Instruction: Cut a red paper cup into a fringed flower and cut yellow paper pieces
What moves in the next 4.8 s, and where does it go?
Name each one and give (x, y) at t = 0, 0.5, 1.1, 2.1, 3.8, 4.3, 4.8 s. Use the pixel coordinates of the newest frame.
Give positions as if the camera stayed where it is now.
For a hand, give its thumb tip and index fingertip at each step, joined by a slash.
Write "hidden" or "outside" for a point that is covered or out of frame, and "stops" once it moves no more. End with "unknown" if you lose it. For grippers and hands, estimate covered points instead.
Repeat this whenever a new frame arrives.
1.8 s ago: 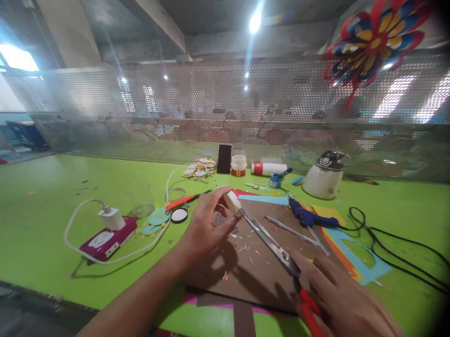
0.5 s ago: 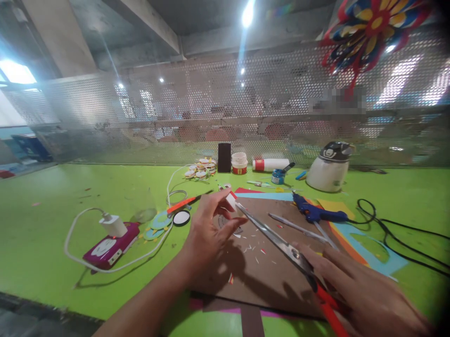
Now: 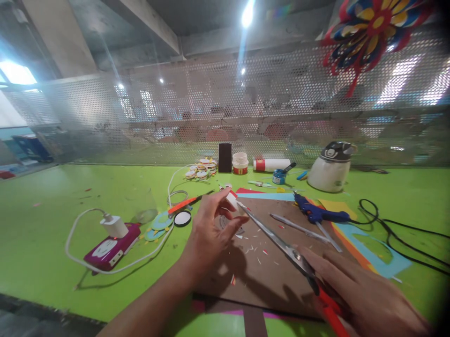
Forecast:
red and white paper cup base: (231, 201) (233, 201) (236, 205) (237, 205) (239, 218) (242, 233) (244, 235)
large scissors with red and yellow handles: (297, 258) (299, 257) (299, 257) hidden hidden (324, 231) (316, 237)
left hand: (243, 219)/(231, 192) (244, 219)/(233, 191) (247, 222)/(238, 194) (246, 220)/(236, 193) (232, 210)/(248, 200) (230, 206)/(257, 232) (235, 209)/(260, 240)

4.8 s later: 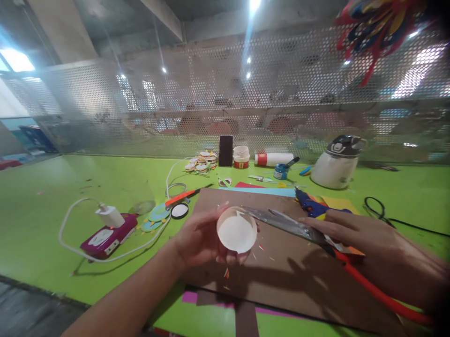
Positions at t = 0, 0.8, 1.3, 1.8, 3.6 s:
large scissors with red and yellow handles: (314, 235) (302, 229) (302, 231) (303, 234) (303, 235)
left hand: (229, 203)/(254, 236) (229, 203)/(256, 227) (229, 203)/(257, 227) (230, 203)/(258, 226) (233, 205)/(264, 234)
right hand: (333, 238)/(299, 222) (320, 236)/(290, 221) (323, 240)/(291, 223) (323, 241)/(292, 222) (324, 242)/(293, 230)

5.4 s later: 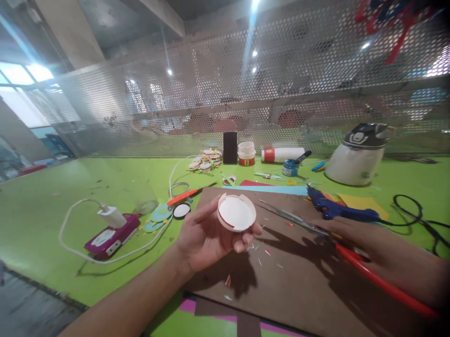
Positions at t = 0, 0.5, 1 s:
red and white paper cup base: (236, 213) (236, 201) (234, 200)
large scissors with red and yellow handles: hidden (330, 225) (319, 250)
left hand: (222, 196)/(250, 208) (243, 215)/(236, 187) (244, 213)/(231, 189)

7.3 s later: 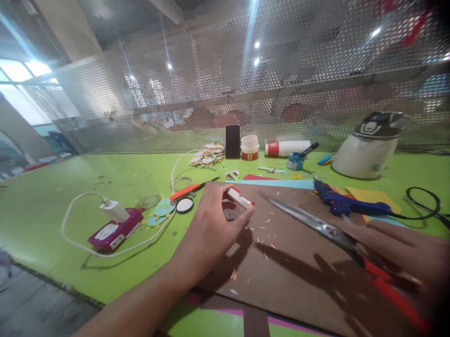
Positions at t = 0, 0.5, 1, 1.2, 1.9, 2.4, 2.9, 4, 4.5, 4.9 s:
red and white paper cup base: (240, 198) (244, 199) (250, 203) (254, 206) (263, 224) (260, 219) (269, 221) (294, 241) (292, 241) (287, 235)
large scissors with red and yellow handles: hidden (318, 236) (310, 239) (310, 241) (318, 254) stops
left hand: (249, 209)/(238, 190) (254, 210)/(238, 188) (261, 219)/(248, 191) (265, 224)/(257, 192) (281, 242)/(266, 215) (272, 235)/(260, 208) (283, 241)/(273, 207) (286, 266)/(285, 214) (275, 251)/(283, 219) (277, 248)/(279, 215)

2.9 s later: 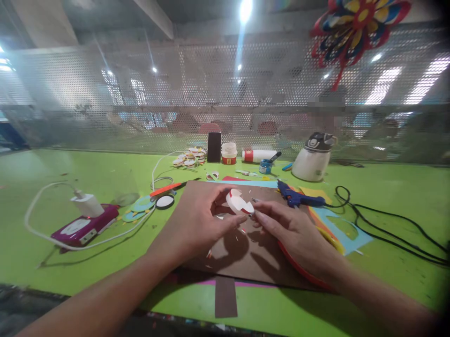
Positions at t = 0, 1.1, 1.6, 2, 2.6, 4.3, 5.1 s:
red and white paper cup base: (239, 203) (256, 217) (254, 217) (251, 214) (251, 215) (249, 203) (255, 214)
left hand: (247, 216)/(242, 193) (250, 235)/(251, 199) (243, 229)/(250, 203) (244, 226)/(247, 200) (244, 230)/(247, 197) (253, 221)/(242, 202) (253, 229)/(251, 199)
right hand: (256, 213)/(248, 212) (264, 211)/(254, 210) (270, 205)/(264, 220) (262, 215)/(255, 221) (264, 214)/(256, 220) (264, 201)/(259, 208) (261, 209)/(253, 211)

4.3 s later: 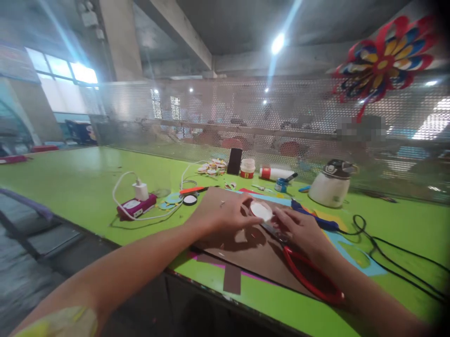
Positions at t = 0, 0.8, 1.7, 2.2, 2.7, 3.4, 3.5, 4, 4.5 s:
red and white paper cup base: (261, 210) (265, 219) (263, 219) (267, 218) (267, 221) (260, 217) (260, 217) (252, 227) (251, 229)
left hand: (262, 223)/(255, 208) (262, 231)/(263, 207) (260, 230)/(262, 211) (262, 233)/(268, 204) (263, 240)/(268, 204) (264, 229)/(266, 209) (262, 230)/(265, 211) (256, 231)/(251, 223) (258, 239)/(251, 222)
right hand: (274, 210)/(270, 217) (270, 215)/(263, 217) (271, 213)/(267, 223) (279, 211)/(261, 213) (263, 226)/(260, 209) (266, 223)/(265, 210) (262, 226)/(260, 210) (266, 204)/(268, 213) (233, 182)/(237, 181)

